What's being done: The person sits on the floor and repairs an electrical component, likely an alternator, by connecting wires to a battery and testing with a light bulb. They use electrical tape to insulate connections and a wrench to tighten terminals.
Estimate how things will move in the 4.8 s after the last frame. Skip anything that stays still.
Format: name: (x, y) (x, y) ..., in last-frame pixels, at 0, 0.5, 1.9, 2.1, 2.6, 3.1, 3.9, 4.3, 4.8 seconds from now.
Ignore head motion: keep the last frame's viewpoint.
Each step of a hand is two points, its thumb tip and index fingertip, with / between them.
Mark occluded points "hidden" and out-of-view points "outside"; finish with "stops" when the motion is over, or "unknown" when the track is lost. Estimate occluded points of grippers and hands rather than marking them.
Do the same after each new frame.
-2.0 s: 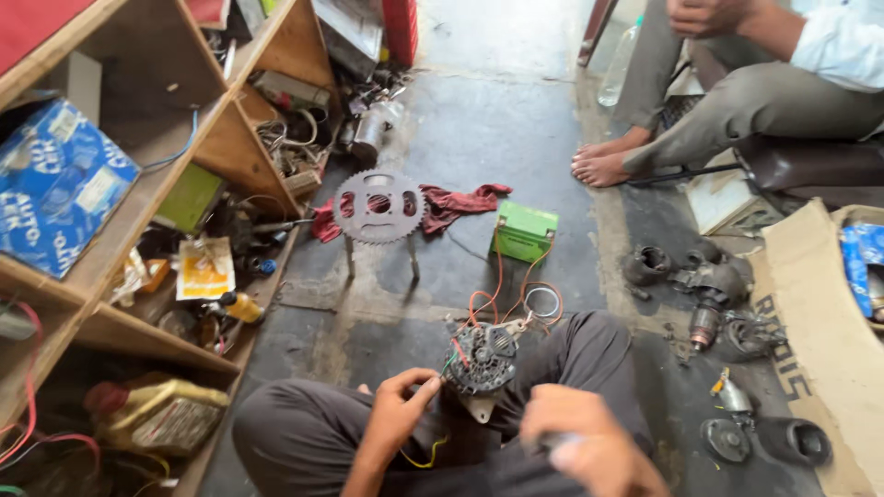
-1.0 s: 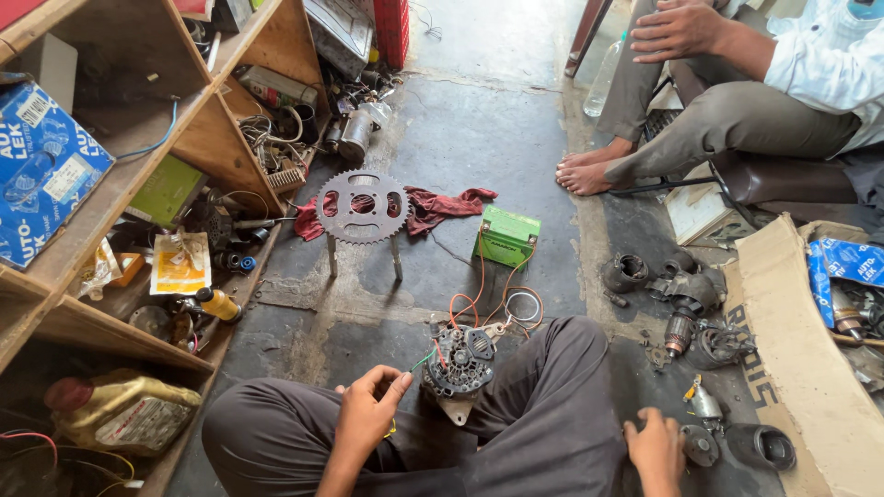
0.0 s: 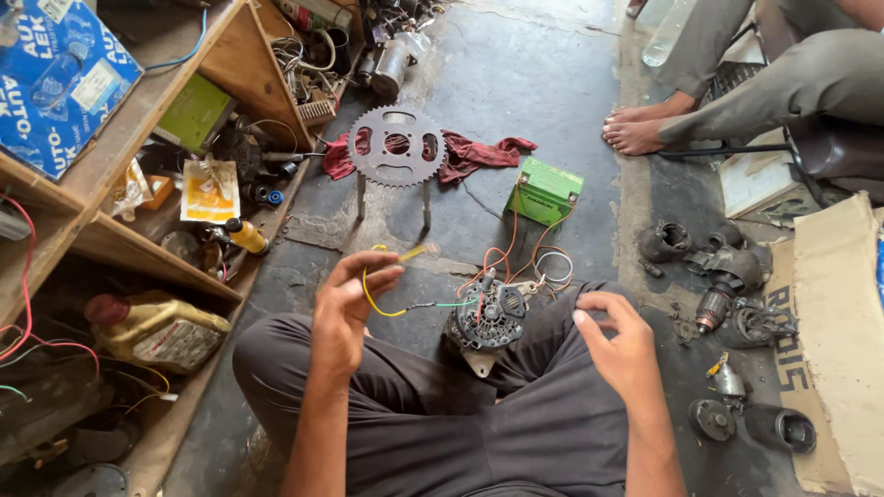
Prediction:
test bulb with yellow wire: (376, 290) (419, 279) (466, 294) (466, 294) (465, 289) (444, 335) (442, 258) (445, 264) (468, 262)
orange-red battery lead: (507, 250) (507, 250) (507, 257) (504, 256) (499, 256) (499, 259) (511, 243) (497, 241) (500, 233)
left hand: (364, 282)/(373, 258) (394, 286)/(402, 260) (472, 304)/(472, 288) (478, 293)/(477, 281) (476, 292)/(473, 267) (431, 309)/(437, 298) (448, 257)/(444, 256) (446, 260)/(438, 254) (467, 277)/(456, 246)
right hand: (579, 314)/(582, 300) (491, 309)/(497, 269) (486, 292)/(490, 284) (493, 285)/(498, 276) (497, 283)/(500, 275) (502, 285)/(506, 276) (509, 272)/(509, 257) (511, 268)/(506, 258) (501, 251)/(498, 252)

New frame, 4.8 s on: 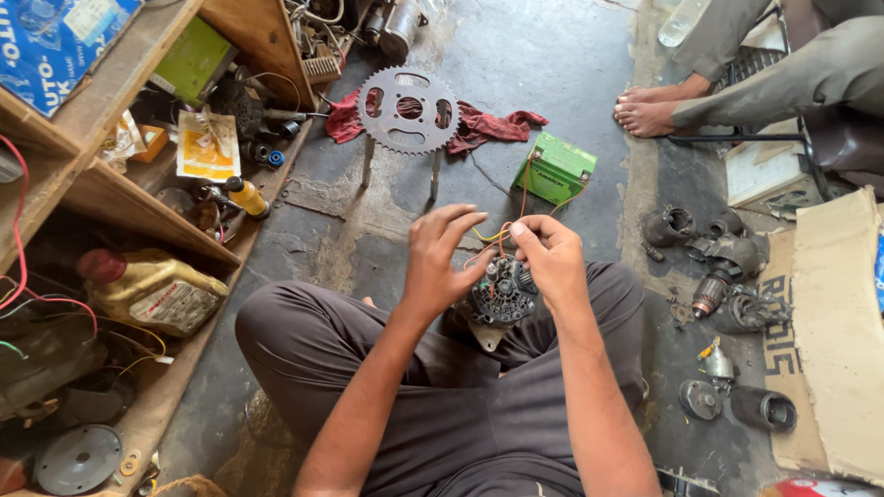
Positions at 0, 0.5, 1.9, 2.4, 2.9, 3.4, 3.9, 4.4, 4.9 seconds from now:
test bulb with yellow wire: (483, 237) (490, 246) (479, 260) (483, 259) (480, 260) (467, 267) (474, 266) (478, 256) (485, 257)
left hand: (485, 254)/(478, 221) (502, 248)/(499, 233) (504, 254)/(504, 245) (501, 261)/(497, 246) (492, 259)/(496, 248) (492, 265)/(493, 254) (492, 265)/(491, 251) (492, 247)/(494, 237) (493, 255)/(492, 244)
right hand: (515, 228)/(511, 229) (516, 232)/(514, 240) (513, 256)/(519, 248) (513, 263)/(514, 252) (511, 264)/(514, 252) (506, 264)/(509, 252) (506, 263)/(508, 252) (512, 258)/(516, 243) (512, 259)/(516, 244)

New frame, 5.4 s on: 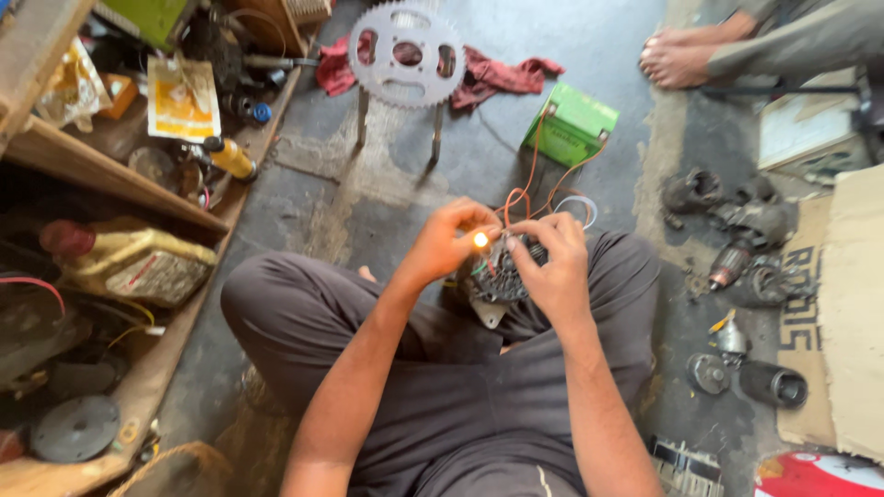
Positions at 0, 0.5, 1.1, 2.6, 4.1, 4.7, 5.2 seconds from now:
right hand: (510, 242)/(515, 228) (510, 244)/(515, 236) (508, 247)/(517, 237) (513, 246)/(517, 234) (518, 249)/(521, 238) (515, 252)/(518, 245) (515, 259)/(514, 247)

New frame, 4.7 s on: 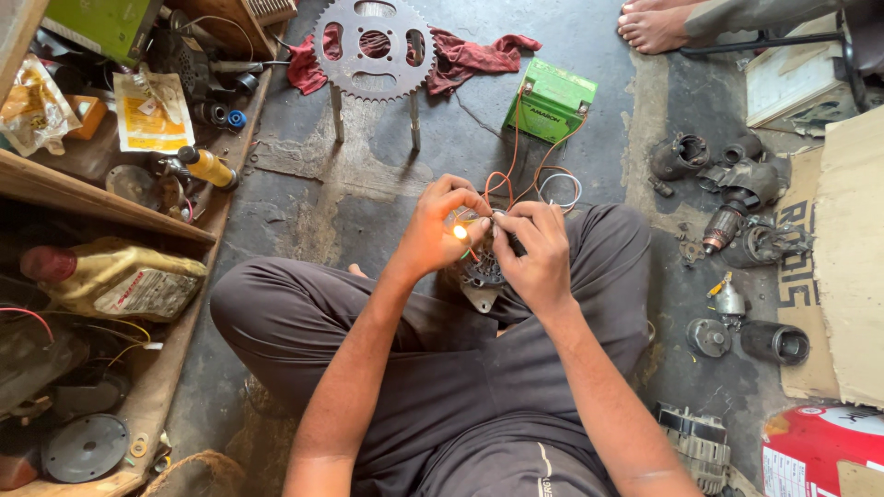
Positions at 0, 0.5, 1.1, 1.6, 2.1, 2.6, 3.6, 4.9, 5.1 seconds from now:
test bulb with yellow wire: (460, 232) (456, 227) (464, 234) (463, 234) (488, 221) (507, 216) (519, 230) (513, 222) (515, 221)
orange-red battery lead: (508, 173) (509, 170) (508, 171) (510, 168) (538, 165) (570, 164) (562, 175) (573, 170) (573, 171)
left hand: (484, 223)/(481, 210) (484, 220)/(482, 208) (481, 221)/(481, 210) (483, 218)/(482, 204) (477, 211)/(484, 200) (473, 204)/(480, 194) (477, 212)/(479, 199) (467, 210)/(471, 194) (464, 211)/(469, 194)
right hand: (498, 226)/(500, 218) (498, 233)/(496, 221) (500, 236)/(495, 222) (500, 234)/(495, 218) (500, 231)/(497, 214) (501, 223)/(499, 206) (495, 215)/(504, 204) (489, 205)/(501, 198) (488, 205)/(499, 199)

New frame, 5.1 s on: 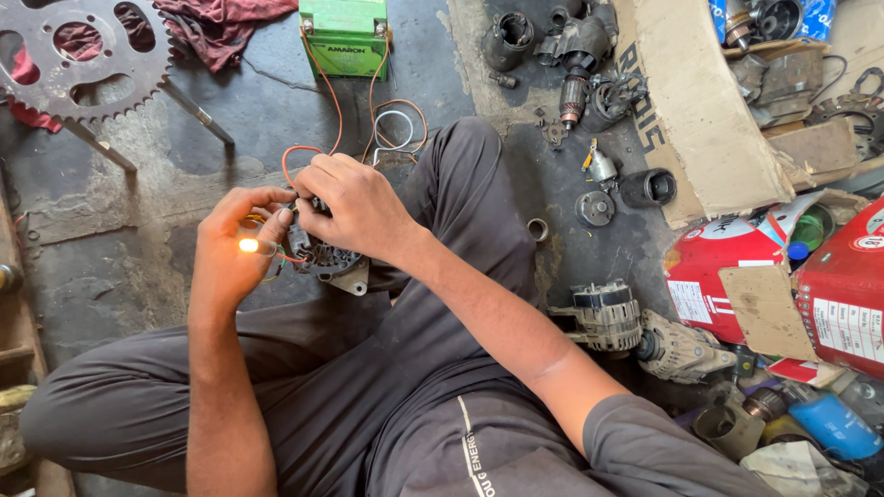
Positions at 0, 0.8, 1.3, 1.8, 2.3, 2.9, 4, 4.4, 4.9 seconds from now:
silver cylindrical solenoid: (601, 167) (590, 182) (578, 159) (435, 300) (424, 299) (419, 296) (494, 246) (552, 203) (548, 198)
left hand: (288, 216)/(285, 195) (215, 216)/(206, 195) (215, 250)/(197, 241) (467, 309)/(447, 258) (472, 305)/(449, 277) (466, 304)/(445, 277) (468, 315)/(450, 264) (464, 344)/(453, 313) (344, 431)/(338, 398)
right hand: (302, 203)/(309, 192) (577, 187)/(605, 173) (564, 169)/(582, 162) (473, 279)/(454, 264) (452, 312)/(452, 288) (445, 308)/(442, 286) (503, 253)/(505, 227) (539, 210)/(566, 189) (540, 197)/(554, 186)

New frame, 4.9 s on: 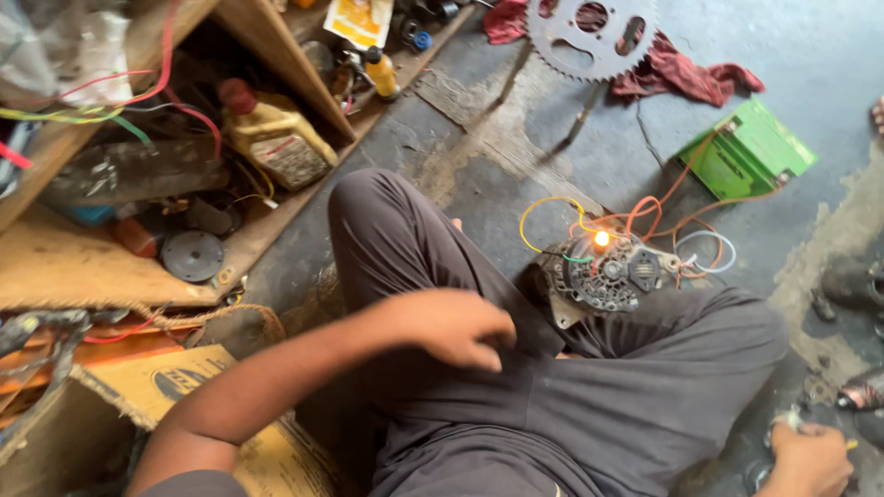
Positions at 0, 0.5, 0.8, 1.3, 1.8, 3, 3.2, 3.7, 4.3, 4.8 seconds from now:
test bulb with yellow wire: (591, 236) (591, 236) (591, 236) (591, 236) (527, 207) (488, 196) (488, 196) hidden hidden hidden
silver cylindrical solenoid: (789, 424) (772, 397) (763, 383) (763, 383) (763, 383) (763, 383) (763, 383) hidden hidden hidden
left hand: (493, 366)/(505, 343) (498, 149)/(492, 142) (516, 152)/(505, 141) (523, 165)/(505, 151) (490, 189)/(478, 176) (450, 209)/(433, 200) (459, 252)/(439, 231) (220, 330)/(219, 329) (296, 482)/(242, 436) (282, 478)/(243, 434)
right hand: (777, 413)/(805, 422) (768, 312)/(776, 311) (698, 249)/(709, 253) (687, 221)/(699, 225) (682, 281)/(700, 274) (707, 410)/(772, 421) (728, 383)/(764, 382) (490, 414)/(477, 382) (264, 482)/(259, 468) (273, 466)/(267, 460)

